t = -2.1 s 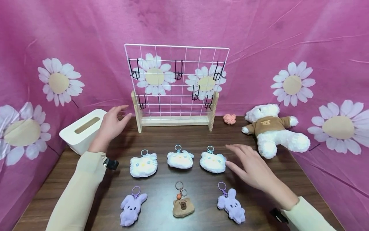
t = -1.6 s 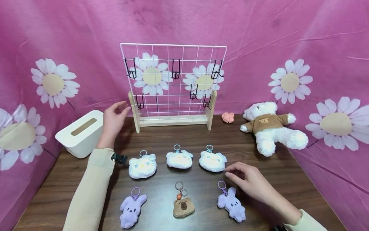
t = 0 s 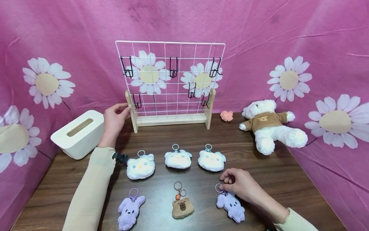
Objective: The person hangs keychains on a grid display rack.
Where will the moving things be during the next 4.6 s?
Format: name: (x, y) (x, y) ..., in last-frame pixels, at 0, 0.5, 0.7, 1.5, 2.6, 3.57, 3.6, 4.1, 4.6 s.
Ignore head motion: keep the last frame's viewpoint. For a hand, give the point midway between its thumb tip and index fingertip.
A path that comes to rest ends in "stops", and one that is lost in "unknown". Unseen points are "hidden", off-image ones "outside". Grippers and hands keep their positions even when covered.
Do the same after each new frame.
purple bunny plush keychain: (231, 205) (231, 204) (231, 205) (228, 206) (225, 186) (221, 168) (222, 168) (222, 155) (219, 144)
right hand: (225, 188) (225, 187) (225, 186) (228, 183) (233, 173) (232, 159) (232, 159) (233, 144) (229, 132)

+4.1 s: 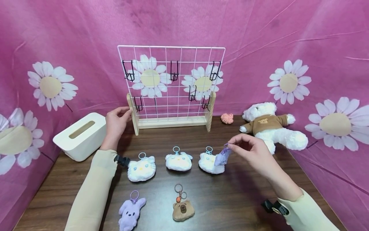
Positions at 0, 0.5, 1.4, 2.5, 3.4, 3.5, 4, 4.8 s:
purple bunny plush keychain: (223, 157) (219, 146) (210, 130) (205, 123) (203, 119) stops
right hand: (233, 146) (229, 134) (219, 117) (214, 109) (214, 105) (213, 105) (214, 106) (218, 122)

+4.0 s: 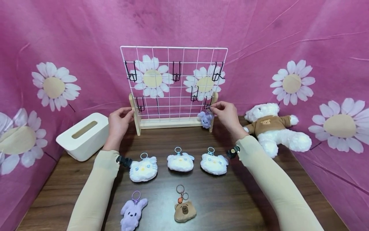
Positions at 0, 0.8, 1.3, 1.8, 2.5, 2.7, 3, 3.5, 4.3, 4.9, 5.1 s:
right hand: (216, 107) (220, 122) (215, 135) (202, 151) (188, 174) (186, 179) (185, 184) (183, 189) stops

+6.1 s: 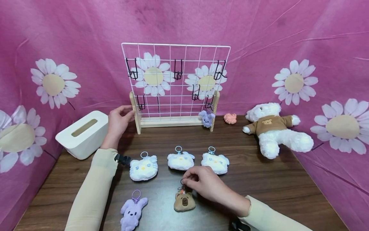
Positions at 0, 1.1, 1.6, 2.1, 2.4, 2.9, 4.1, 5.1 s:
brown capybara plush keychain: (184, 201) (186, 183) (188, 167) (195, 148) (198, 141) (200, 129) (197, 117) (194, 112)
right hand: (185, 184) (189, 170) (194, 156) (202, 135) (205, 125) (208, 113) (206, 100) (203, 97)

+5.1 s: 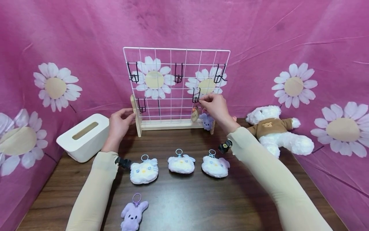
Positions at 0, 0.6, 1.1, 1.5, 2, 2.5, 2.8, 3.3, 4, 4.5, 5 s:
right hand: (203, 100) (203, 99) (204, 100) (205, 104) (205, 111) (197, 123) (186, 137) (169, 161) (152, 183) (140, 196) (137, 199)

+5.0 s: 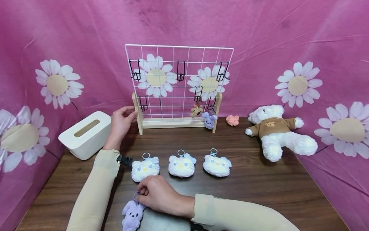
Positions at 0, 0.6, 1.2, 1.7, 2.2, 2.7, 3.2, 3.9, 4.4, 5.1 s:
purple bunny plush keychain: (133, 215) (133, 215) (133, 217) (133, 217) (133, 217) (133, 218) (133, 216) (134, 206) (135, 196) (136, 185)
right hand: (138, 198) (137, 199) (141, 202) (140, 204) (139, 204) (135, 203) (132, 200) (130, 193) (131, 186) (133, 172)

